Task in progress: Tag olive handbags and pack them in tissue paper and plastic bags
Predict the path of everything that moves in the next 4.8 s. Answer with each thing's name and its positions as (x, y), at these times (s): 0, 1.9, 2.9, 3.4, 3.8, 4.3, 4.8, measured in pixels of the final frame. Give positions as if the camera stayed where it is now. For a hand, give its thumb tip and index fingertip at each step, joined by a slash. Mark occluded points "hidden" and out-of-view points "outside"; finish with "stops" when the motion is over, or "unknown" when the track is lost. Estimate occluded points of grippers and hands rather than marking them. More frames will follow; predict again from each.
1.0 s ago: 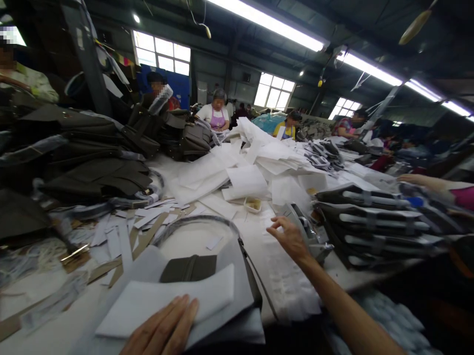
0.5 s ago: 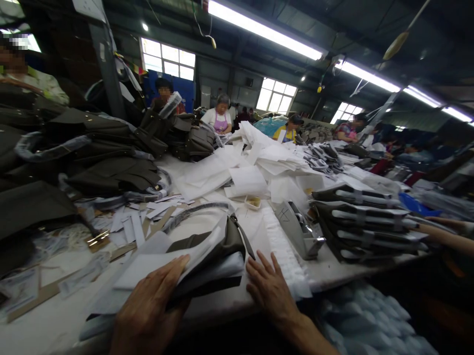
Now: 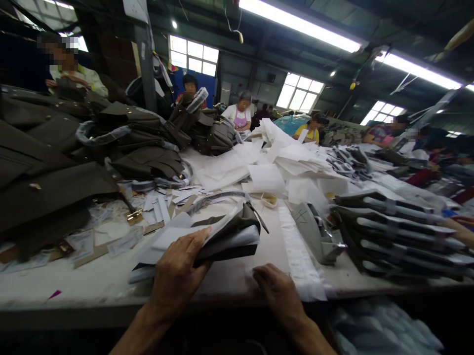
olive handbag with white padding: (204, 237) (204, 238) (198, 228) (205, 241) stops
translucent plastic strip: hidden hidden (220, 260) (235, 270) (235, 274) (237, 274) (237, 268)
left hand: (205, 250)/(212, 231) (192, 258)/(205, 242) (200, 240)/(211, 225) (219, 266)/(233, 252) (221, 271)/(233, 256) stops

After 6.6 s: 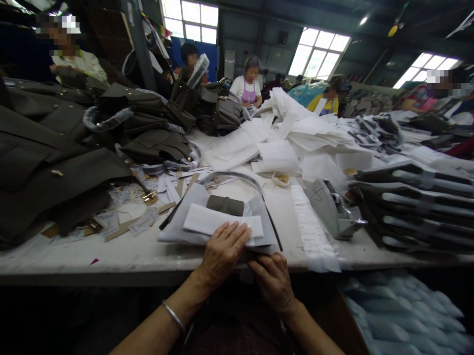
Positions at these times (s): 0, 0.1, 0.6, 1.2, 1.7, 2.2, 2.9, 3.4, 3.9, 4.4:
translucent plastic strip: (247, 254) (247, 254) (248, 269) (247, 225) (246, 222) (247, 223) (250, 223) (252, 221) (253, 221) (247, 222)
left hand: (245, 244)/(252, 231) (245, 245)/(252, 232) (245, 243)/(253, 231) (241, 247)/(250, 239) (243, 233)/(245, 242) (242, 239)/(252, 235) (249, 244)/(256, 236) stops
right hand: (260, 267)/(248, 262) (258, 269)/(247, 266) (258, 293)/(248, 296) (253, 236)/(248, 240) (249, 227)/(249, 231) (251, 226)/(251, 228) (287, 206)/(286, 202) (352, 208)/(352, 217) (372, 213)/(371, 218) (356, 246)/(367, 255)

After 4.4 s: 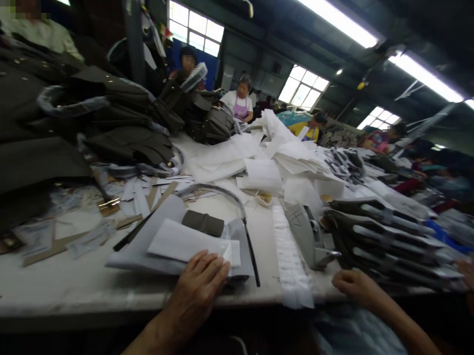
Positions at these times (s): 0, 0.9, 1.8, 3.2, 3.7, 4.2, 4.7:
olive handbag with white padding: (191, 242) (188, 243) (186, 244) (215, 253) (217, 251) stops
translucent plastic strip: (225, 248) (223, 254) (225, 234) (246, 257) stops
left hand: (224, 275)/(234, 267) (222, 279)/(231, 264) (224, 278)/(231, 266) (168, 253)/(170, 245) (164, 249)/(170, 244) (182, 290)/(196, 269) (179, 284)/(193, 270)
right hand: (331, 277)/(340, 287) (217, 255)/(218, 243) (206, 250)/(200, 240) (197, 269)/(195, 244) (184, 264)/(195, 244) (191, 273)/(196, 243) (213, 274)/(197, 253)

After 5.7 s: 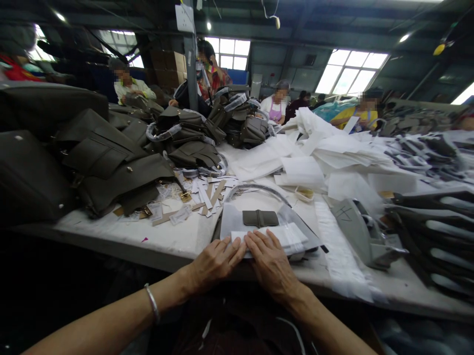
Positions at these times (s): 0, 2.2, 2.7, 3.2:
olive handbag with white padding: (264, 233) hidden (253, 230) (253, 232)
translucent plastic strip: hidden (333, 241) (317, 286) (221, 292)
right hand: (254, 254)/(243, 239) (323, 213)/(325, 215) (305, 242)/(299, 240) (250, 319)/(257, 322)

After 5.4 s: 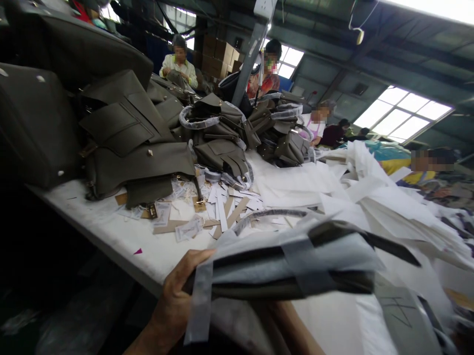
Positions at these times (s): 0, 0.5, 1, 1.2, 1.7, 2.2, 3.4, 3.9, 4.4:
olive handbag with white padding: (281, 261) (294, 285) (317, 326) (316, 323) (319, 322) (318, 330) (316, 325) stops
translucent plastic strip: (201, 296) (219, 268) (280, 346) (282, 353) (284, 317) (282, 310) (276, 321) outside (279, 344)
left hand: (218, 279)/(216, 255) (226, 297)/(234, 280) (265, 326)/(281, 312) (268, 329)/(286, 319) (267, 342)/(287, 327) outside/(285, 336) (269, 333)/(285, 333) (265, 323)/(281, 323) (270, 328)/(281, 327)

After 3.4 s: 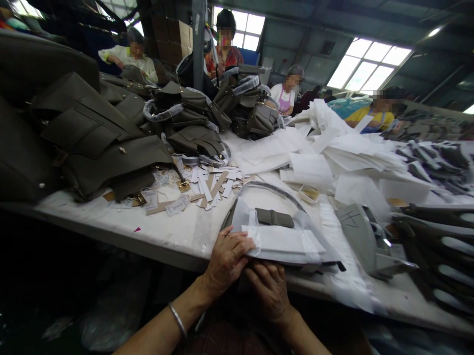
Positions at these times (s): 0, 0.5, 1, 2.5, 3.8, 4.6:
translucent plastic strip: (252, 245) (250, 279) (251, 253) (250, 233) (252, 232) (252, 236)
left hand: (247, 252)/(256, 247) (245, 248)/(254, 244) (247, 249)/(254, 246) (254, 253)/(260, 250) (236, 260)/(260, 246) (244, 258)/(258, 246)
right hand: (256, 279)/(243, 270) (258, 295)/(240, 294) (259, 260)/(246, 260) (251, 239)/(253, 240) (402, 243)/(401, 255) (414, 273)/(414, 278)

